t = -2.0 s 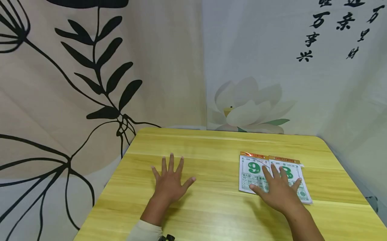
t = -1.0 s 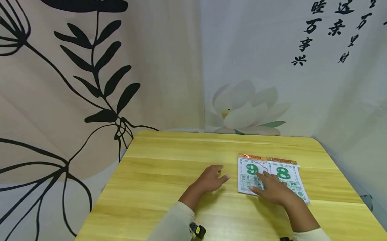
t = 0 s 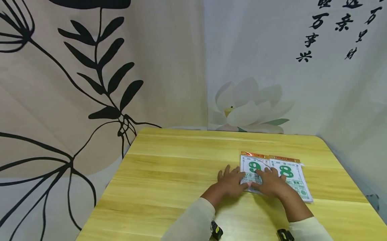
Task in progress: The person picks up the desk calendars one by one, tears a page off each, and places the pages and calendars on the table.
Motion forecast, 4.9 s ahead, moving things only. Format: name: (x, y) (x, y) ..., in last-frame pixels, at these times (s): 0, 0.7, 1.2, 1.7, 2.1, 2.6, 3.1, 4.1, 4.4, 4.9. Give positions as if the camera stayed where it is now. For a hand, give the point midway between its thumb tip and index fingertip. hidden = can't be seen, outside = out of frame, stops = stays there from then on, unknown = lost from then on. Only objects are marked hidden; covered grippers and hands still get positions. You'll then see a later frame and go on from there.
tear-off calendar with red binding: (255, 171) (253, 172) (255, 171) (249, 174) (247, 175) (245, 171) (240, 171) (229, 171) (225, 167) (222, 164)
left hand: (244, 177) (245, 170) (242, 164) (234, 160) (231, 161) (231, 161) (220, 157) (208, 148) (205, 146) (203, 146)
right hand: (249, 177) (247, 174) (247, 172) (243, 174) (241, 174) (244, 167) (240, 166) (231, 168) (229, 172) (217, 179)

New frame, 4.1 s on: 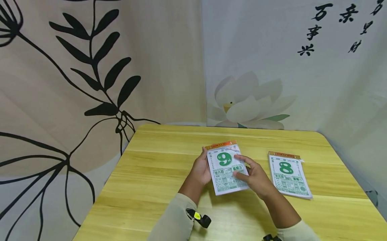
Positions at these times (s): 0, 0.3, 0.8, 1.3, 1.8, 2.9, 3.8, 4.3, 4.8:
tear-off calendar with red binding: (227, 168) (223, 165) (221, 162) (222, 163) (223, 164) (224, 163) (223, 165) stops
calendar page with green 9: hidden hidden hidden (223, 164) (224, 162) (226, 160) (224, 158) (219, 154) (224, 153)
right hand: (230, 165) (228, 169) (215, 177) (216, 172) (228, 162) (210, 181) (215, 166) (223, 150) (237, 142)

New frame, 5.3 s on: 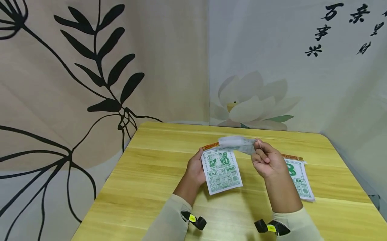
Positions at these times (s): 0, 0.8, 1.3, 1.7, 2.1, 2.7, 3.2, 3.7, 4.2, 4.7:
tear-off calendar with red binding: (221, 168) (212, 167) (204, 168) (200, 169) (194, 167) (189, 166) (187, 165) stops
calendar page with green 9: (238, 144) (261, 135) (248, 138) (238, 145) (231, 146) (221, 149) (217, 146) (219, 153) (219, 160) (217, 162)
left hand: (203, 146) (194, 145) (187, 145) (184, 145) (180, 144) (177, 142) (178, 144) (179, 144) (178, 145) (175, 144)
right hand: (254, 138) (279, 135) (260, 136) (247, 141) (240, 142) (228, 143) (218, 144) (208, 158) (204, 167) (200, 171)

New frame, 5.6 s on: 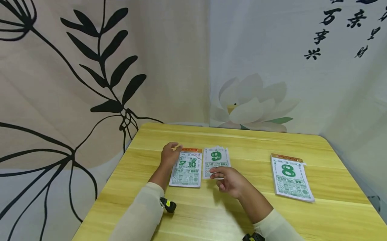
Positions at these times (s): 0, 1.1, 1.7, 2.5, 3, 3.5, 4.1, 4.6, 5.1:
left hand: (176, 145) (211, 156) (236, 167) (259, 175) (278, 182) (285, 186) (283, 188) (282, 189) (275, 180)
right hand: (207, 170) (236, 159) (247, 158) (274, 157) (292, 162) (289, 166) (295, 166) (295, 165) (295, 160)

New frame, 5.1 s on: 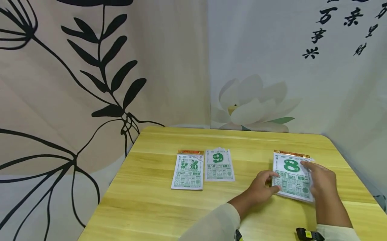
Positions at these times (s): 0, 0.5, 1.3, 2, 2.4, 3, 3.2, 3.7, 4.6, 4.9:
tear-off calendar with red binding: (293, 175) (287, 173) (263, 175) (251, 176) (246, 173) (237, 167) (237, 167) (238, 166) stops
left hand: (277, 180) (264, 163) (244, 148) (232, 150) (226, 149) (216, 145) (215, 146) (216, 144) (219, 142) (218, 142)
right hand: (297, 160) (292, 157) (267, 157) (253, 159) (246, 164) (234, 178) (235, 176) (249, 171) (243, 173) (233, 181)

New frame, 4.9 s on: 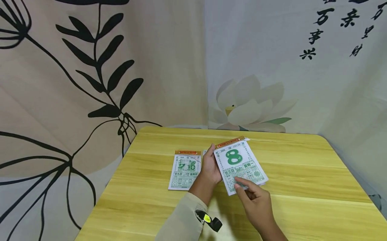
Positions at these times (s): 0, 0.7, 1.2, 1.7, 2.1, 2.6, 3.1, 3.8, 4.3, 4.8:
tear-off calendar with red binding: (237, 165) (237, 165) (237, 167) (236, 167) (236, 169) (236, 170) (234, 172) (232, 174) stops
calendar page with green 8: (240, 165) (240, 165) (239, 166) (239, 167) (237, 164) (239, 164) (238, 164) (243, 165) (256, 162) (273, 157)
left hand: (216, 142) (216, 142) (216, 143) (216, 143) (217, 145) (217, 145) (217, 146) (214, 150) stops
right hand: (230, 182) (229, 184) (227, 184) (223, 187) (226, 176) (231, 174) (231, 174) (255, 156) (274, 150) (298, 148)

